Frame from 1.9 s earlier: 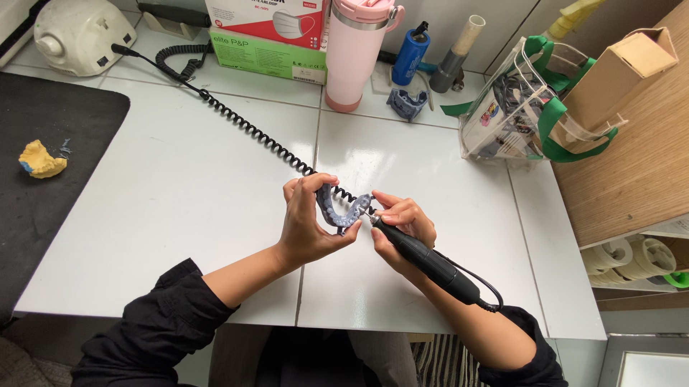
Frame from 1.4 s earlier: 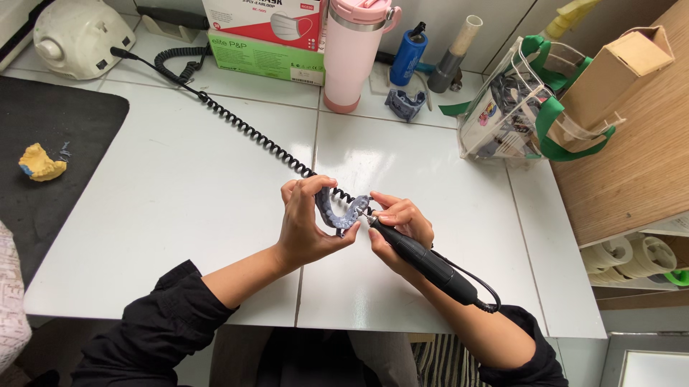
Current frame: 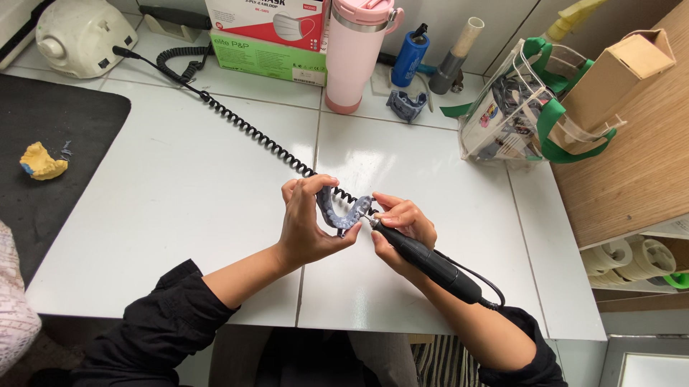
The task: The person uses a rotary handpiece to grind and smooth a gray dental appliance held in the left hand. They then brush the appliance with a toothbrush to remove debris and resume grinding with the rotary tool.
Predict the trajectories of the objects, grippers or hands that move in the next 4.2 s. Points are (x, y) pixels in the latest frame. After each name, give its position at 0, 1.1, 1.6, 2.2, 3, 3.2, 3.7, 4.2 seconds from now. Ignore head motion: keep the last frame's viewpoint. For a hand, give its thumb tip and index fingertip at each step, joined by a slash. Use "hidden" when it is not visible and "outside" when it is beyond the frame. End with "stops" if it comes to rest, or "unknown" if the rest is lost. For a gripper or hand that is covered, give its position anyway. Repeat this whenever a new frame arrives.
gray U-shaped dental arch model: (341, 220) (342, 220) (341, 220) (332, 175) (316, 166) (330, 170) (353, 205) (336, 212)
black rotary handpiece with coiled cord: (427, 261) (428, 262) (430, 262) (438, 250) (438, 236) (438, 236) (450, 235) (449, 226)
left hand: (358, 225)/(333, 182) (356, 224)/(330, 180) (354, 225)/(332, 179) (324, 178)/(317, 153) (296, 166)/(316, 153) (322, 173)/(315, 151) (354, 218)/(325, 169) (350, 250)/(320, 198)
right hand: (374, 231)/(385, 222) (376, 228)/(388, 221) (376, 229)/(388, 222) (392, 216)/(402, 211) (392, 204)/(400, 200) (392, 204)/(401, 200) (406, 202)/(414, 196) (409, 209)/(417, 197)

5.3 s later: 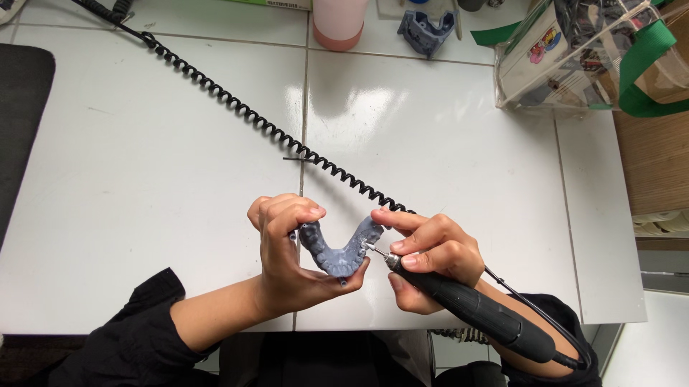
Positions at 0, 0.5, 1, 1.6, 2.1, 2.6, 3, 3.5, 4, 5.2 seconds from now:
gray U-shaped dental arch model: (339, 260) (337, 253) (377, 193) (347, 245) stops
black rotary handpiece with coiled cord: (472, 307) (481, 326) (596, 348) (556, 303) (495, 230) (515, 234) (497, 187) (483, 155) (473, 153) (411, 152)
purple toothbrush: hidden hidden hidden hidden hidden hidden hidden outside (60, 176) (339, 170)
left hand: (363, 256)/(314, 216) (361, 251)/(313, 199) (394, 207)/(369, 148) (364, 139)/(340, 156) (157, 270)/(164, 282) (130, 343)/(151, 333) (55, 314)/(116, 294) outside (99, 169)/(77, 164) (345, 185)/(343, 181)
right hand: (389, 276)/(407, 264) (399, 283)/(418, 273) (497, 254)/(508, 250) (470, 220)/(486, 211) (415, 176)/(421, 174) (453, 177)/(455, 182) (442, 154)/(439, 172) (435, 142)/(438, 166) (421, 152)/(422, 164) (405, 164)/(418, 162)

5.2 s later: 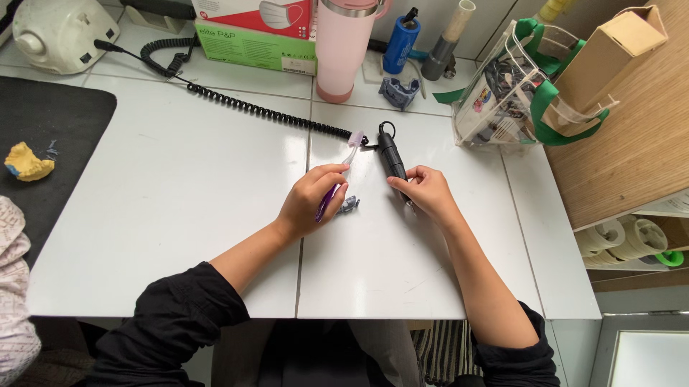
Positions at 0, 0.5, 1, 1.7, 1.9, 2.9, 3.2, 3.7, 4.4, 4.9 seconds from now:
gray U-shaped dental arch model: (348, 205) (348, 205) (348, 205) (348, 205) (348, 205) (329, 179) stops
purple toothbrush: (338, 177) (336, 180) (336, 177) (370, 215) (388, 202) (366, 199) (366, 195) (385, 174) (394, 174) (389, 184)
left hand: (343, 189)/(341, 185) (341, 186)/(340, 183) (341, 184)/(340, 180) (365, 223)/(369, 216) (372, 232)/(374, 205) (339, 186)/(314, 148) (341, 182)/(312, 146) (346, 189)/(317, 160) (343, 187)/(313, 156) (335, 187)/(319, 151)
right hand: (391, 182)/(401, 182) (388, 190)/(407, 194) (388, 190)/(407, 191) (383, 189)/(361, 201) (404, 179)/(383, 186) (371, 203)/(368, 194) (370, 200)/(372, 193) (380, 190)/(381, 185) (386, 195)/(389, 194) (382, 199)/(383, 195)

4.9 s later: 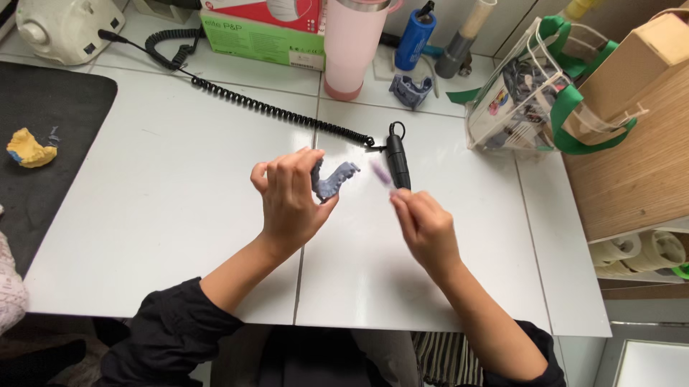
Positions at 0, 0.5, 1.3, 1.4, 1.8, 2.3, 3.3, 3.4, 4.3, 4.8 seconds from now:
gray U-shaped dental arch model: (329, 184) (356, 181) (331, 191) (331, 195) (332, 197) (344, 194) (332, 190) stops
purple toothbrush: (393, 190) (396, 183) (383, 197) (372, 204) (369, 207) (418, 189) (381, 205) (388, 202) (391, 195) (381, 198)
left hand: (336, 191)/(320, 154) (346, 188)/(353, 179) (346, 196)/(322, 157) (346, 195)/(320, 157) (350, 197)/(318, 158) (361, 202)/(330, 162) (350, 191)/(320, 157) (349, 190)/(313, 154) (351, 195)/(317, 156) (348, 196)/(317, 153)
right hand: (385, 206)/(386, 201) (384, 200)/(389, 199) (377, 208)/(381, 205) (375, 207)/(380, 206) (380, 203)/(383, 202) (425, 192)/(414, 208) (386, 210)/(382, 207) (393, 202)/(390, 201) stops

